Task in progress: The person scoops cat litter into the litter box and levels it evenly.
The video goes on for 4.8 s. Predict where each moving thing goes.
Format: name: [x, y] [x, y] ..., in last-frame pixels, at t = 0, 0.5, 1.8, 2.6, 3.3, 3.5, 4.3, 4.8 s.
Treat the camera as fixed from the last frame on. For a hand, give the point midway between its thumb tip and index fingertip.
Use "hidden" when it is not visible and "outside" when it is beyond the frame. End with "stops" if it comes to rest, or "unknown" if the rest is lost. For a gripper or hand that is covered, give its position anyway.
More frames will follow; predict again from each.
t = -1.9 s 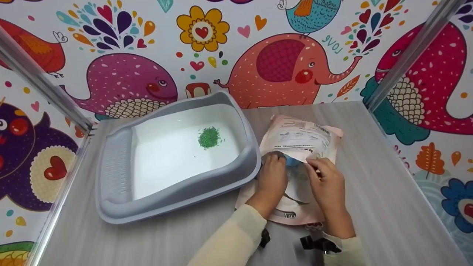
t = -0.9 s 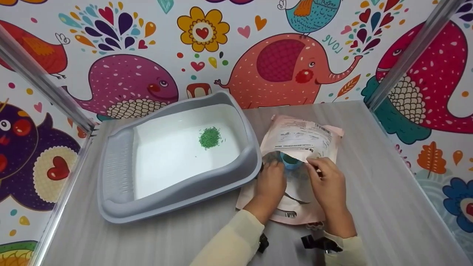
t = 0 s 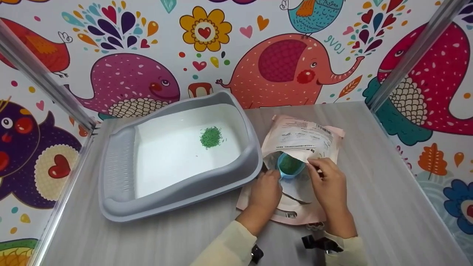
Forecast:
blue plastic scoop: [290, 165] [290, 169] [288, 176] [287, 179] [280, 176] [276, 173] [272, 155] [263, 140]
left hand: [277, 186] [274, 189] [264, 193] [258, 197] [248, 195] [246, 192] [241, 180] [235, 166]

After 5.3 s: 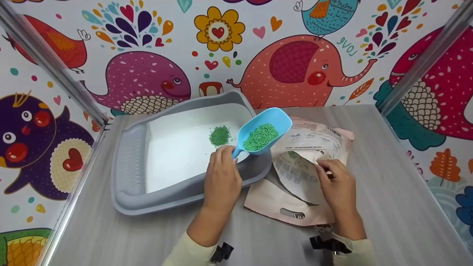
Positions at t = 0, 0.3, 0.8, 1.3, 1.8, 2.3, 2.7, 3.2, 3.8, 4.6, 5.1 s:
blue plastic scoop: [262, 133] [254, 131] [237, 131] [227, 131] [217, 128] [208, 134] [207, 137] [207, 139] [207, 140] stops
left hand: [235, 159] [229, 156] [214, 154] [205, 151] [197, 147] [188, 149] [187, 150] [187, 150] stops

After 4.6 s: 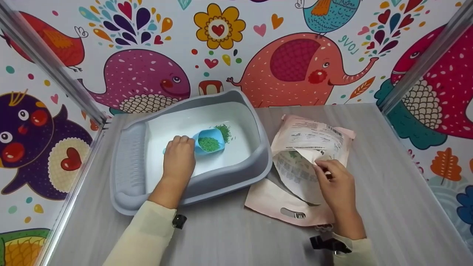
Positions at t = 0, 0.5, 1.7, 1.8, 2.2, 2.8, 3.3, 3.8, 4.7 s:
blue plastic scoop: [209, 141] [210, 141] [207, 138] [207, 137] [206, 138] [206, 136] [208, 130] [210, 126] [236, 128]
left hand: [190, 151] [190, 151] [189, 149] [189, 149] [189, 149] [189, 148] [188, 146] [189, 143] [210, 148]

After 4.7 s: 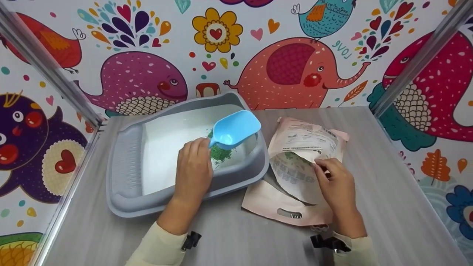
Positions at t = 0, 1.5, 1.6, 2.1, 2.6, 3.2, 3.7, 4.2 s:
blue plastic scoop: [234, 130] [280, 178] [281, 180] [280, 183] [280, 181] [284, 171] [286, 165] [290, 160]
left hand: [208, 149] [252, 192] [253, 195] [257, 197] [262, 194] [274, 185] [279, 176] [286, 169]

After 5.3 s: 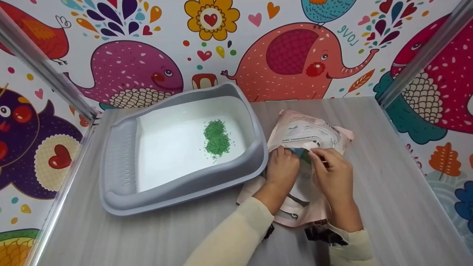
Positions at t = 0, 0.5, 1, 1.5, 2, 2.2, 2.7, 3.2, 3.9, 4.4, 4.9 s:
blue plastic scoop: [296, 153] [293, 153] [293, 154] [294, 155] [293, 158] [293, 160] [292, 165] [288, 166] [282, 171] [279, 165] [274, 152]
left hand: [291, 161] [288, 165] [286, 167] [284, 170] [280, 175] [279, 178] [274, 184] [264, 188] [252, 193] [246, 185] [242, 173]

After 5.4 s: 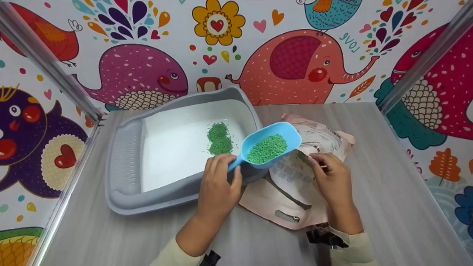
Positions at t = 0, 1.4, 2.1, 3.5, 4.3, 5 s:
blue plastic scoop: [269, 146] [229, 128] [213, 129] [192, 135] [190, 135] [188, 132]
left hand: [237, 166] [204, 150] [190, 149] [172, 147] stops

